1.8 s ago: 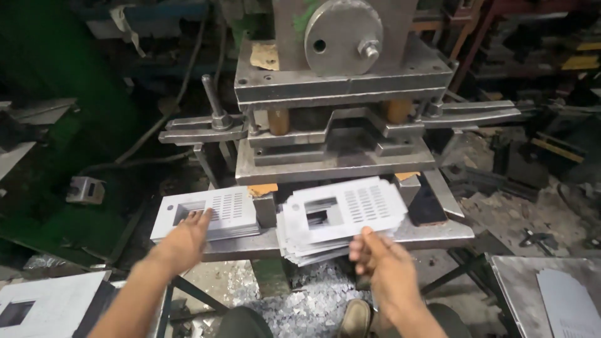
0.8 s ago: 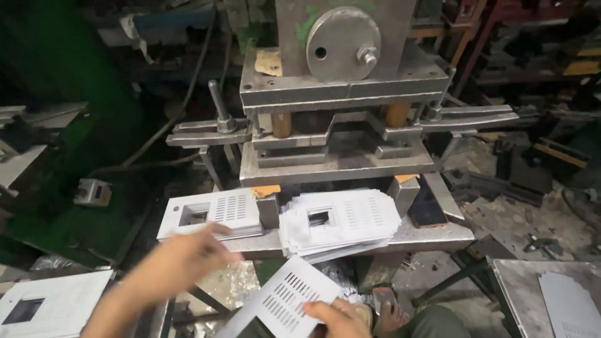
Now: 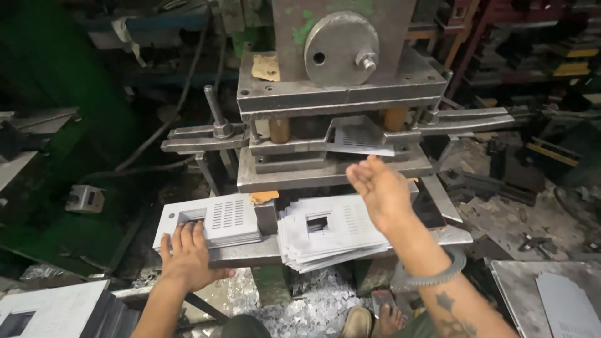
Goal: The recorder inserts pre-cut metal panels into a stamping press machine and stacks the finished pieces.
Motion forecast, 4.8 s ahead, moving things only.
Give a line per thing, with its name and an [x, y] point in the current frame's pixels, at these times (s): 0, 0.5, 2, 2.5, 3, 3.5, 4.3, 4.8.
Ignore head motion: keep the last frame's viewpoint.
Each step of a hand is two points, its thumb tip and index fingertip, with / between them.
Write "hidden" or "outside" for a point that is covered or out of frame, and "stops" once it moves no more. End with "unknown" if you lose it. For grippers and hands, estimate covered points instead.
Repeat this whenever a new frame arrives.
white slotted metal panel: [352, 141] [346, 135] [349, 137] [335, 222] stops
white slotted metal panel: [207, 219] [207, 219] [207, 219] [210, 217] [242, 300] [335, 207] [344, 133] [347, 134]
left hand: [234, 276]/[194, 222] [236, 279]/[194, 223] [233, 267]/[195, 221] [200, 244]/[199, 228] outside/[225, 317] [239, 243]/[210, 206] [241, 267]/[201, 212] [241, 266]/[201, 211]
right hand: [372, 159]/[366, 163] [346, 149]/[337, 151] [351, 147]/[346, 143] [378, 246]/[367, 260] [321, 320]/[311, 317] [356, 217]/[350, 210] [343, 145]/[333, 149] [352, 155]/[344, 149]

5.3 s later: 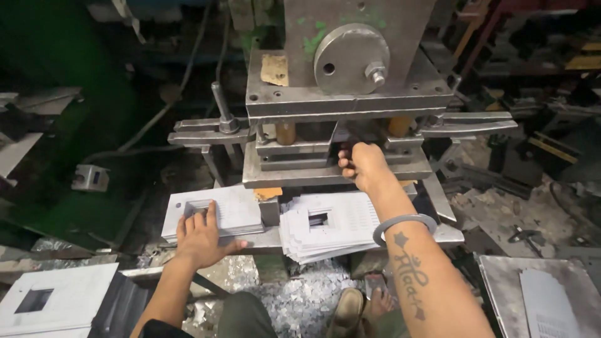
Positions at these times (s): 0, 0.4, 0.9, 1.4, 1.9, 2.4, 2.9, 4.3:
white slotted metal panel: [351, 136] [351, 136] [349, 137] [350, 138] [342, 206] [339, 214] stops
white slotted metal panel: [214, 209] [214, 209] [214, 209] [211, 208] [210, 213] [344, 162] [349, 132] [353, 133]
white slotted metal panel: hidden hidden hidden hidden hidden [218, 208] [218, 208] [209, 221]
left hand: [246, 245]/[208, 200] [246, 240]/[210, 200] [201, 219]/[181, 204] [161, 226]/[166, 229] [152, 243]/[164, 239] [289, 176]/[299, 178] [254, 230]/[266, 224] [163, 263]/[169, 261]
right hand: [354, 151]/[345, 148] [349, 150]/[342, 147] [349, 150]/[343, 148] [351, 144]/[344, 143] [365, 229]/[358, 234] [358, 178]/[348, 181] [347, 148]/[340, 142] [349, 147]/[347, 150]

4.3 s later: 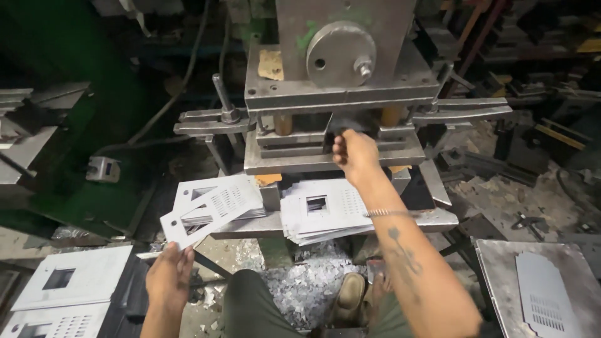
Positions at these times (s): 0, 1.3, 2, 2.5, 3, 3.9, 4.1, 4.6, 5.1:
white slotted metal panel: [347, 125] [335, 201] [335, 201] [335, 201] [335, 201] hidden hidden hidden hidden
white slotted metal panel: [212, 210] [350, 122] [349, 125] [346, 131] [333, 150] [336, 202] stops
white slotted metal panel: [195, 191] [195, 191] [221, 193] [216, 200] [199, 208] [352, 132] [349, 122] stops
left hand: [170, 249]/[176, 248] [244, 239]/[253, 232] [178, 211]/[175, 215] [170, 229]/[173, 231] [151, 254]/[162, 252] [282, 174]/[296, 171] [267, 216]/[280, 212] [170, 274]/[182, 274] [183, 239]/[189, 239]
right hand: [344, 139]/[342, 141] [349, 137]/[342, 135] [347, 140]/[339, 138] [348, 139]/[340, 138] [354, 161]/[349, 167] [344, 146]/[337, 149] [342, 138]/[334, 137] [349, 137]/[343, 136] [350, 135]/[342, 135]

